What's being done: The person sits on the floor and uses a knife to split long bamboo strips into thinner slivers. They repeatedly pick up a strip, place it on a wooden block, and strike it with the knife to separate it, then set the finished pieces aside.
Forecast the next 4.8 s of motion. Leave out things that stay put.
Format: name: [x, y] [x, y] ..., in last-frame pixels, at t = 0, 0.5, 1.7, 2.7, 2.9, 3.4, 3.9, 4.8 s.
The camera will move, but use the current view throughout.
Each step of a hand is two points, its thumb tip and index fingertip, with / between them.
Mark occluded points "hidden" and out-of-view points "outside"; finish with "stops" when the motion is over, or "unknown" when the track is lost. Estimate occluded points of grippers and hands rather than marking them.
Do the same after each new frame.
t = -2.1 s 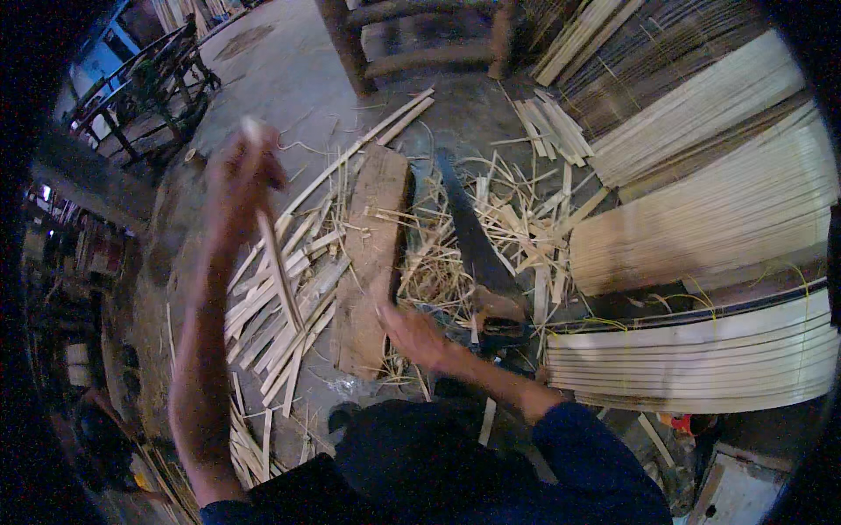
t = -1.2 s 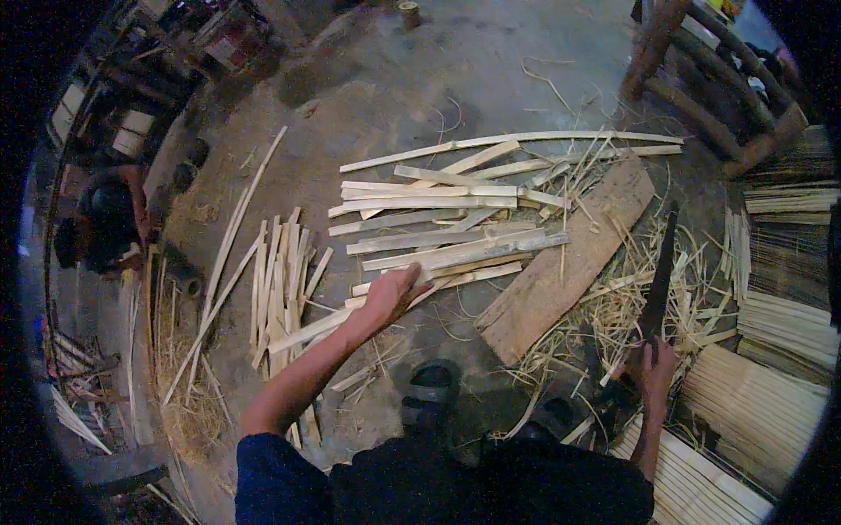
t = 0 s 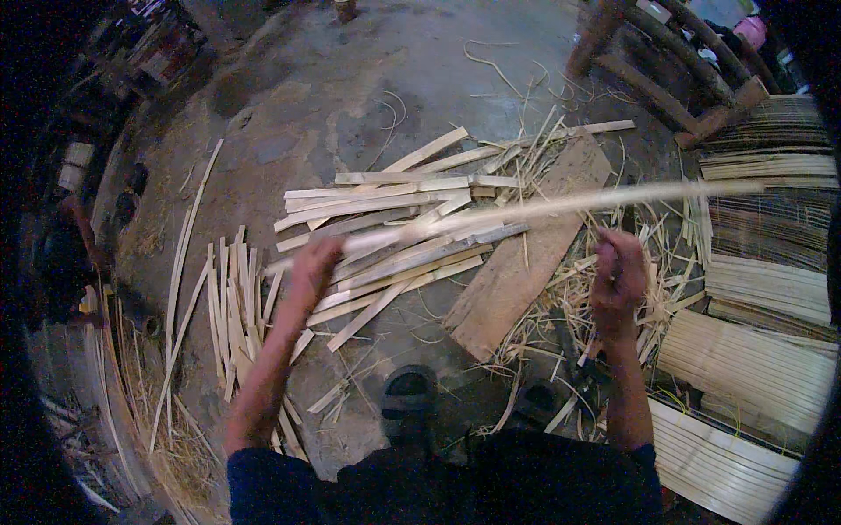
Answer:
greyish bamboo measuring strip: [427, 256] [415, 269] [388, 299] [419, 303] [417, 303] [417, 300] [416, 301] [404, 299]
long pale bamboo strip: [513, 213] [478, 300] [470, 299] [506, 301] [506, 301] [510, 298] [508, 300] [589, 259]
left hand: [337, 258]/[340, 244] [370, 321]/[369, 297] [307, 311]/[311, 305] [307, 309]/[308, 309] [306, 307]/[308, 308] [307, 303]/[309, 304] [310, 305]/[310, 303] [498, 289]/[494, 277]
right hand: [601, 251]/[603, 233] [504, 248]/[499, 232] [469, 304]/[468, 280] [520, 298]/[521, 293] [517, 298]/[517, 291] [518, 305]/[518, 289] [516, 300]/[520, 295] [522, 284]/[524, 271]

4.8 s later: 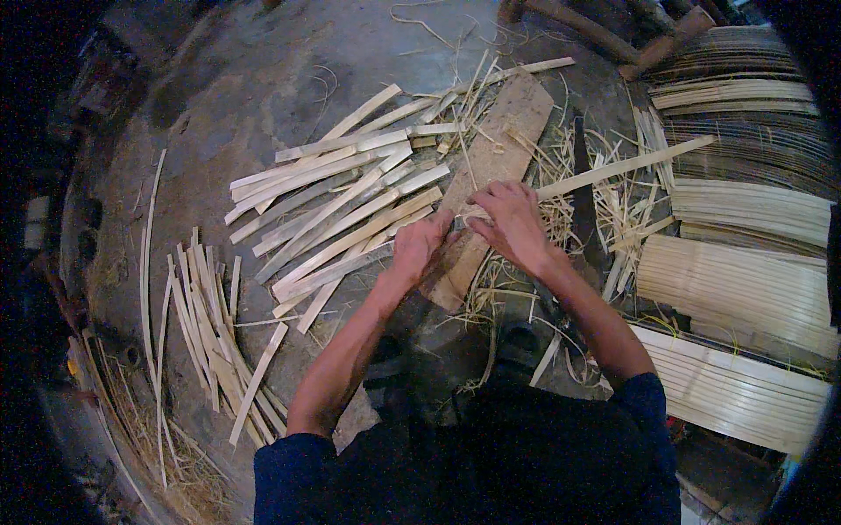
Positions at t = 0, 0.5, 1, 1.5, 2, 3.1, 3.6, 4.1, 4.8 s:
hand saw with wooden handle: [583, 210] [583, 210] [583, 210] [580, 220] [686, 248] [582, 210] [597, 230] [626, 219] [696, 272]
greyish bamboo measuring strip: [357, 262] [353, 256] [329, 227] [385, 171] [401, 200] [405, 226] [397, 231] [404, 232] [420, 222]
long pale bamboo strip: [541, 192] [505, 193] [512, 131] [538, 126] [536, 130] [538, 144] [536, 151] [547, 167] [568, 119]
left hand: [451, 234]/[444, 223] [446, 214]/[437, 215] [421, 183]/[408, 189] [492, 154]/[468, 162] [485, 157]/[469, 173] [480, 154]/[470, 172] [480, 162]/[469, 174] [483, 172]/[471, 181] [526, 183]/[504, 174]
right hand: [473, 221]/[473, 208] [462, 241]/[462, 234] [572, 297]/[576, 281] [557, 315]/[567, 293] [628, 352]/[624, 351] [576, 329]/[584, 295] [580, 322]/[583, 292] [567, 301]/[574, 271] [615, 318]/[624, 294]

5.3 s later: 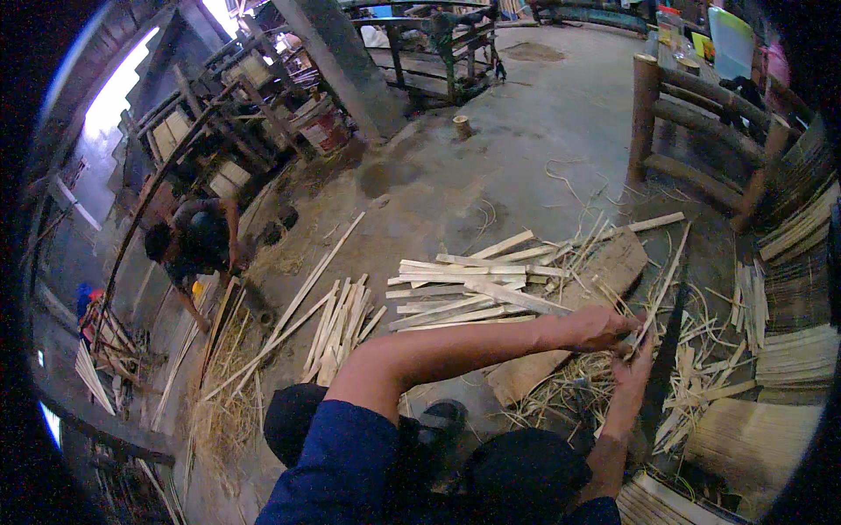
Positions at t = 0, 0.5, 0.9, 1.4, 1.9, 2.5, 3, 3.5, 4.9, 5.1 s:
greyish bamboo measuring strip: [532, 302] [483, 302] [442, 301] [441, 354] [441, 354] [462, 381] [475, 390] [437, 308] [484, 319] [480, 318]
long pale bamboo strip: [664, 289] [629, 287] [630, 318] [696, 308] [536, 307] [542, 298] [520, 333] [508, 329] [543, 336] [543, 333]
slightly curved bamboo slat: [526, 306] [493, 334] [468, 353] [441, 374] stops
left hand: [625, 350]/[632, 327] [571, 317]/[572, 295] [548, 309]/[538, 290] [548, 388]/[553, 352] [463, 355]/[472, 325] [442, 351]/[452, 343] [424, 324]/[424, 321] [424, 321]/[427, 317] [424, 325]/[426, 325] [419, 326]/[419, 325]
right hand: [653, 330]/[641, 319] [636, 290]/[612, 281] [601, 332]/[591, 334] [646, 327]/[634, 329] [513, 337]/[500, 340] [523, 422]/[530, 410] [562, 434]/[562, 411] [541, 338]/[534, 324] [577, 335]/[581, 330] [578, 330]/[583, 327]

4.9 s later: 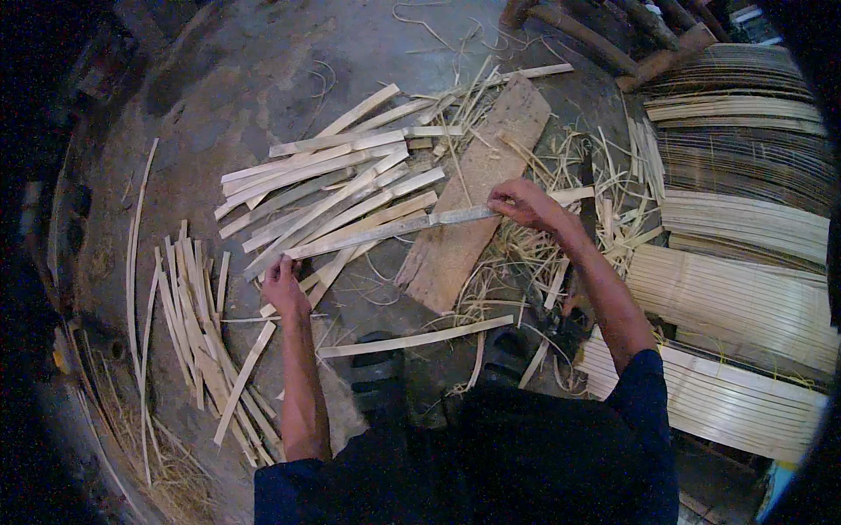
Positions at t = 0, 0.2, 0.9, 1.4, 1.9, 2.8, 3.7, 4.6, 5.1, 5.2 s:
hand saw with wooden handle: [587, 217] [587, 217] [587, 217] [583, 239] [613, 247] [501, 238] [506, 268] [568, 215] [562, 200] [562, 200]
greyish bamboo measuring strip: [392, 230] [394, 235] [430, 251] [405, 215] [410, 222] [398, 225] [397, 224] [417, 214] [484, 169] [505, 151]
long pale bamboo strip: [447, 217] [453, 215] [480, 194] [468, 177] [470, 182] [472, 180] [473, 181] [399, 217] [354, 188] [341, 180]
small bamboo offcut: hidden hidden hidden hidden hidden hidden hidden [510, 180] [482, 166] [463, 164]
left hand: [285, 257]/[286, 254] [283, 264]/[280, 261] [474, 213]/[467, 194] [458, 202]/[440, 192] [460, 179]/[442, 192] [447, 170]/[434, 185] [446, 169]/[432, 185] [467, 145]/[452, 166] [552, 97]/[515, 126] [564, 69]/[517, 85]
right hand: [493, 207]/[492, 199] [498, 203]/[501, 198] [511, 213]/[512, 196] [556, 329]/[572, 305] [607, 347]/[598, 341] [530, 352]/[543, 317] [543, 356]/[542, 329] [573, 303]/[586, 277] [497, 183]/[509, 164] [504, 204]/[507, 188]

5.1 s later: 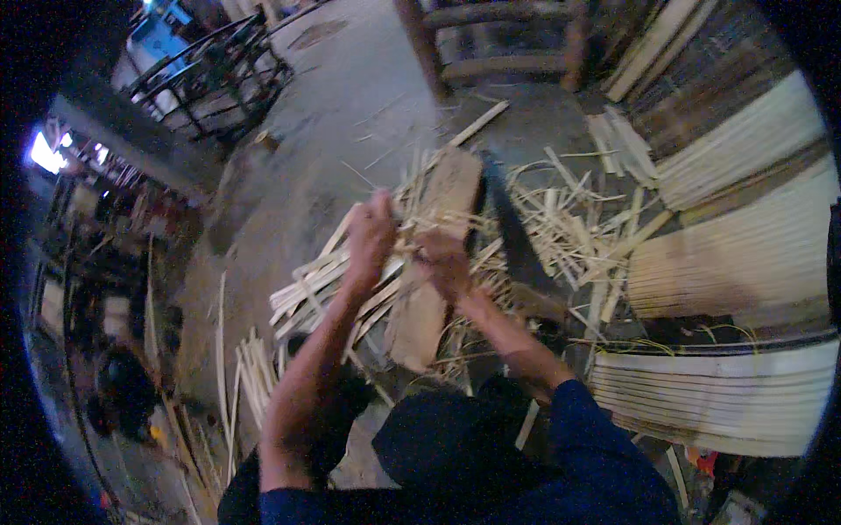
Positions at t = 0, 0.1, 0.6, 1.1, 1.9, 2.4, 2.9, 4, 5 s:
greyish bamboo measuring strip: [328, 276] [332, 260] [227, 280] [310, 354] [328, 323] [328, 323] [328, 323] [328, 323] [314, 355]
long pale bamboo strip: [304, 301] [292, 299] [226, 287] hidden hidden hidden hidden hidden hidden
long wide bamboo strip: [444, 148] [444, 148] [444, 148] [444, 148] [378, 212] [365, 187] [348, 225] [329, 337] [343, 333]
small bamboo offcut: [414, 249] [389, 256] [614, 129] hidden hidden hidden hidden hidden hidden
left hand: [387, 188]/[385, 220] [367, 169]/[360, 196] [296, 219]/[289, 230] [393, 311]/[385, 305] [352, 268]/[348, 263] [335, 256]/[330, 246] [318, 260]/[311, 245] [281, 385]/[275, 385] [302, 377]/[299, 375]
right hand: [421, 260]/[425, 241] [425, 276]/[425, 262] [600, 163]/[609, 146] [449, 286]/[453, 282] [480, 302]/[483, 295] [478, 313]/[481, 308] [402, 263]/[388, 232] [403, 323]/[406, 318] [391, 332]/[373, 319]

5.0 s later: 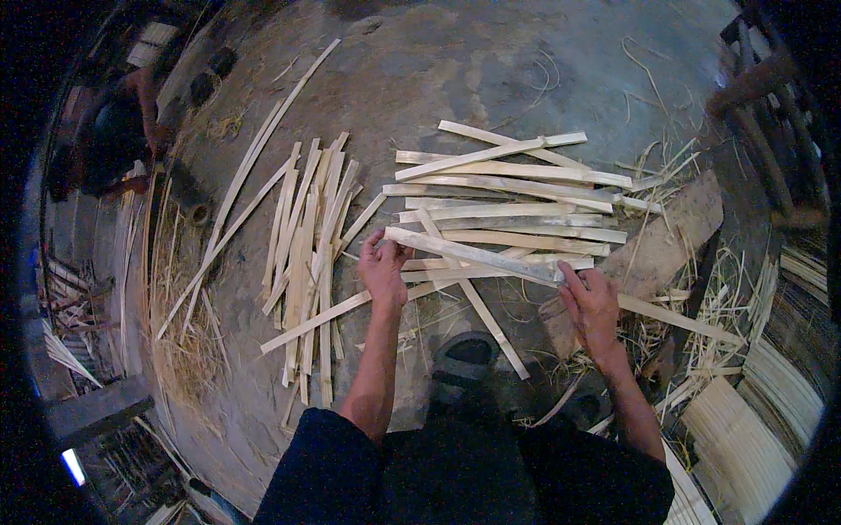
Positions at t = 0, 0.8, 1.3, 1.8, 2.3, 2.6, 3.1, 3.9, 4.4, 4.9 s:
hand saw with wooden handle: [696, 289] [696, 289] [696, 289] [696, 289] [696, 289] [696, 289] [696, 289] [696, 289] [668, 304] [695, 365]
greyish bamboo measuring strip: [473, 256] [485, 260] [513, 269] [511, 269] [533, 277] [518, 270] [528, 281] [583, 255] [598, 274] [604, 269]
long wide bamboo strip: [565, 282] [581, 288] [605, 294] [605, 293] [638, 303] [671, 307] [688, 307] [711, 233] [709, 272] [708, 282]
left hand: [391, 241]/[384, 231] [388, 239]/[381, 235] [388, 238]/[380, 234] [389, 239]/[383, 235] [414, 244]/[405, 231] [600, 302]/[616, 258] [611, 296]/[602, 276] [627, 237]/[613, 234] [654, 266]/[634, 256] [649, 283]/[639, 260]
right hand: [569, 291]/[568, 265] [576, 285]/[579, 264] [597, 298]/[605, 281] [599, 286]/[605, 279] [617, 293]/[625, 291] [622, 290]/[630, 286] [624, 290]/[633, 281] [653, 366]/[662, 359] [624, 389]/[640, 376] [658, 445]/[656, 439]

